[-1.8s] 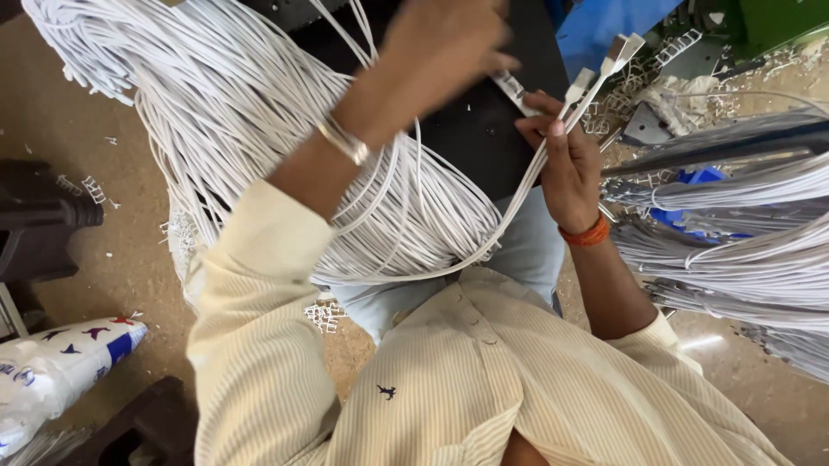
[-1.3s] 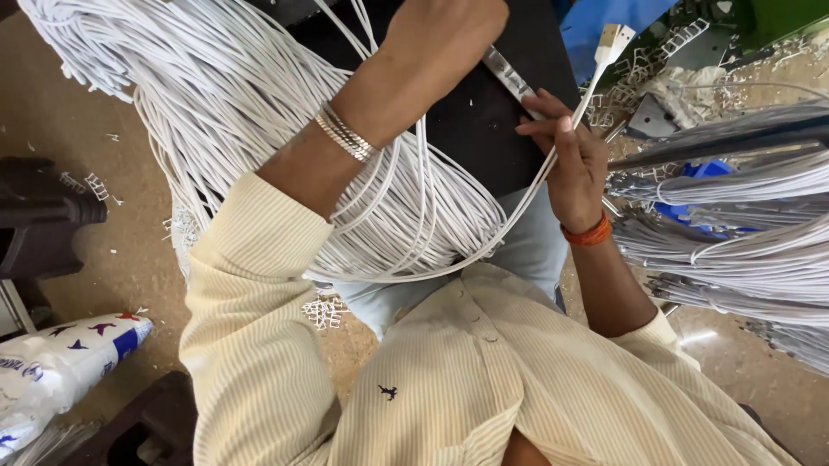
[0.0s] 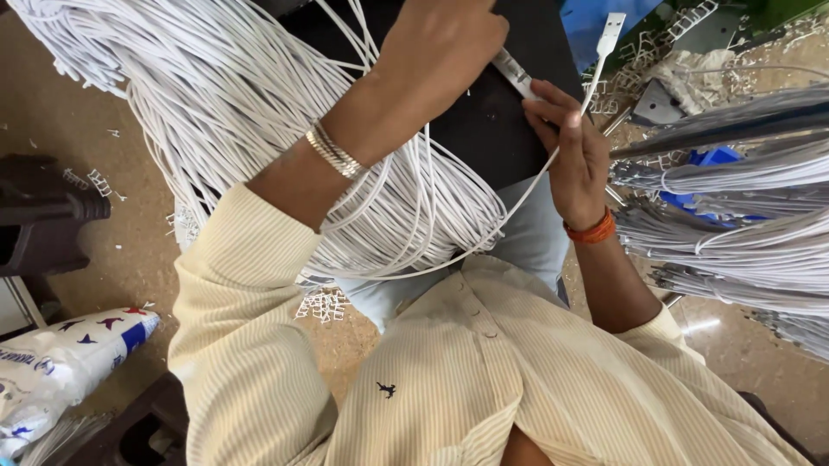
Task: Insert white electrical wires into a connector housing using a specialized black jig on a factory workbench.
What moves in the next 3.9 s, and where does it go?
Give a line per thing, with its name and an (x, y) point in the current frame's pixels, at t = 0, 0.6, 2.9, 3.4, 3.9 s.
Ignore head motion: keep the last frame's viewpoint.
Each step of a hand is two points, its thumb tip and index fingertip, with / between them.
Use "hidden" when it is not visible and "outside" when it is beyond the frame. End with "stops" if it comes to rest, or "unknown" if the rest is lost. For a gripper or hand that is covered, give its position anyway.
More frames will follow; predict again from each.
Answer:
slotted metal jig bar: (510, 70) (518, 79) (372, 96) stops
bunch of four white USB cables: (525, 197) (523, 196) (375, 182) stops
bunch of four white USB cables: (408, 181) (408, 181) (248, 62) (226, 65) (98, 156)
left hand: (486, 35)/(490, 27) (495, 46)/(488, 48) outside outside outside/(251, 11)

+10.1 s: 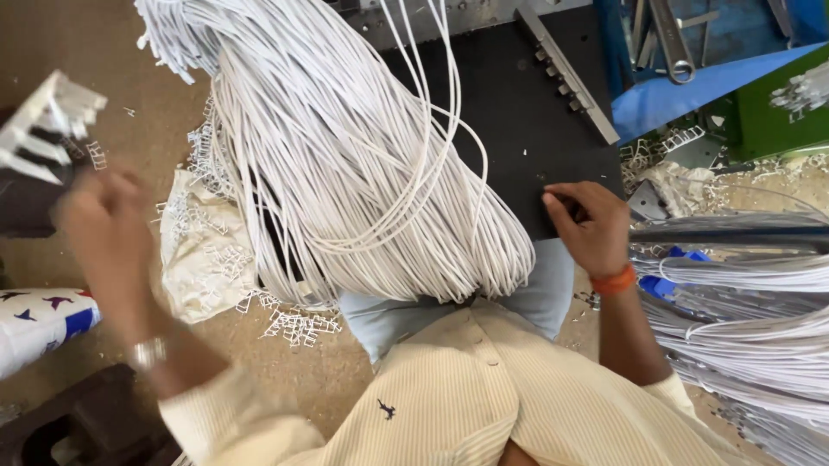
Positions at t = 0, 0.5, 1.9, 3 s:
left hand: (125, 180)/(141, 182) (366, 272)/(359, 256) (374, 302)/(371, 298) (585, 177)/(566, 183)
right hand: (552, 195)/(557, 188) (575, 232)/(572, 183) (467, 304)/(451, 283) (633, 175)/(631, 160)

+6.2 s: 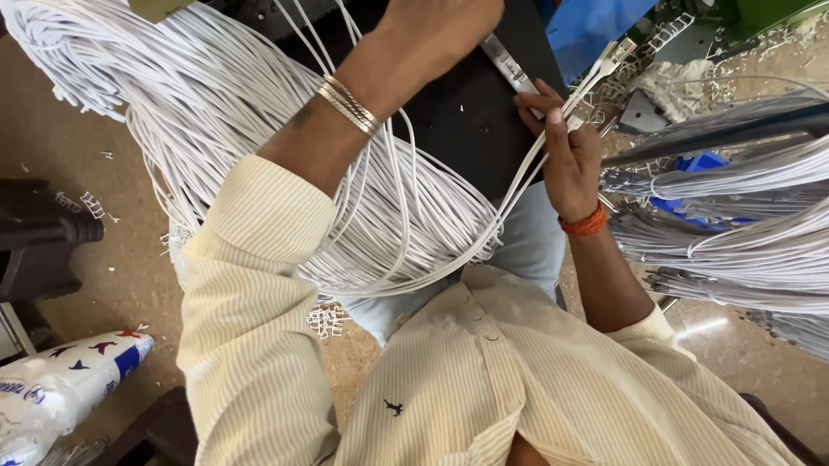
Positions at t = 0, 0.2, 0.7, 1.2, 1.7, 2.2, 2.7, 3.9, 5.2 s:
slotted metal jig bar: (506, 65) (509, 67) (514, 72) (515, 70) (516, 74) (532, 103) (530, 89) (473, 61) (452, 103)
bunch of four white USB cables: (386, 175) (386, 175) (386, 175) (386, 175) (386, 175) (386, 175) (386, 175) hidden (258, 145)
bunch of four white USB cables: (521, 181) (523, 175) (522, 181) (533, 176) (527, 180) (508, 156) (519, 197) (398, 206) (398, 206)
right hand: (559, 110)/(525, 101) (556, 112)/(523, 102) (565, 109)/(532, 97) (568, 111)/(532, 103) (564, 112)/(528, 104) (559, 117)/(513, 120) (572, 115)/(518, 123) (531, 126)/(544, 101) (476, 134)/(484, 95)

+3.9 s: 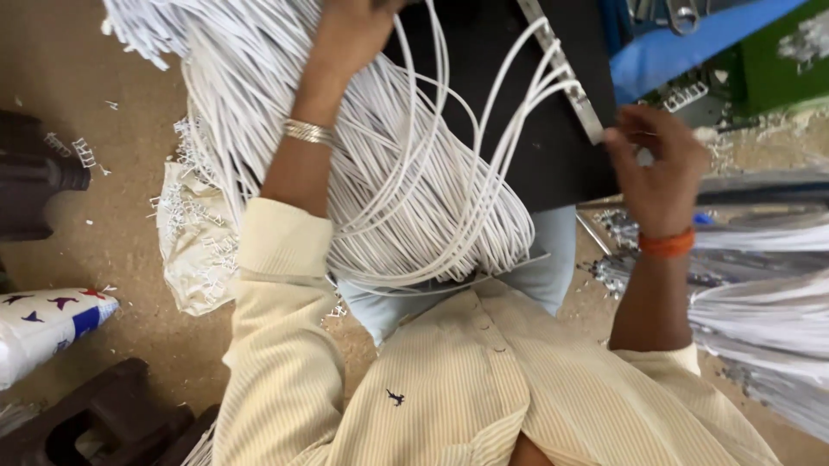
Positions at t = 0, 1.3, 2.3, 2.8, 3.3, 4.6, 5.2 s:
slotted metal jig bar: (560, 65) (542, 94) (537, 96) (523, 101) stops
bunch of four white USB cables: hidden (342, 81) (349, 83) (376, 83) (353, 80) (206, 112) hidden
left hand: outside outside outside outside outside (412, 3)/(433, 33) (227, 276)/(236, 275)
right hand: (603, 135)/(620, 114) (547, 133)/(565, 97) (560, 143)/(569, 103) outside outside outside (601, 85)/(611, 71)

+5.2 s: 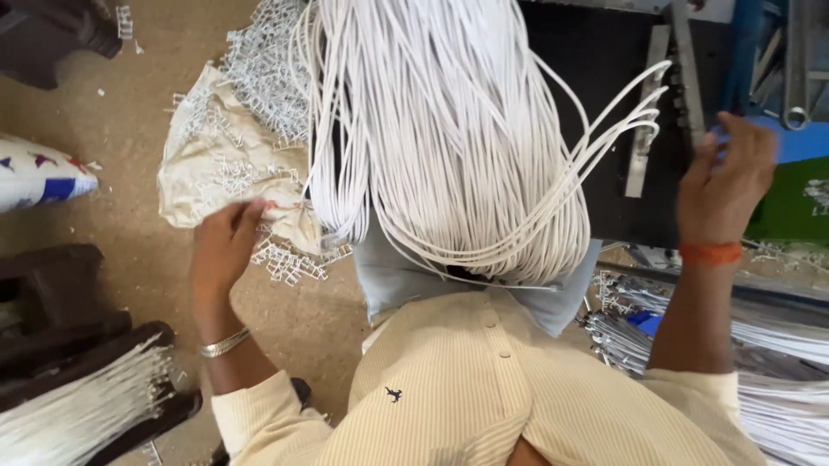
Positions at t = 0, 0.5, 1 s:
slotted metal jig bar: (686, 71) (715, 49) (715, 49)
slotted metal jig bar: (646, 111) (716, 78) outside
bunch of four white USB cables: (576, 168) (653, 160) (638, 109)
left hand: (259, 203)/(264, 205) (652, 155)/(646, 138) (599, 135)/(573, 181)
right hand: (698, 135)/(711, 124) (717, 129)/(733, 121) outside

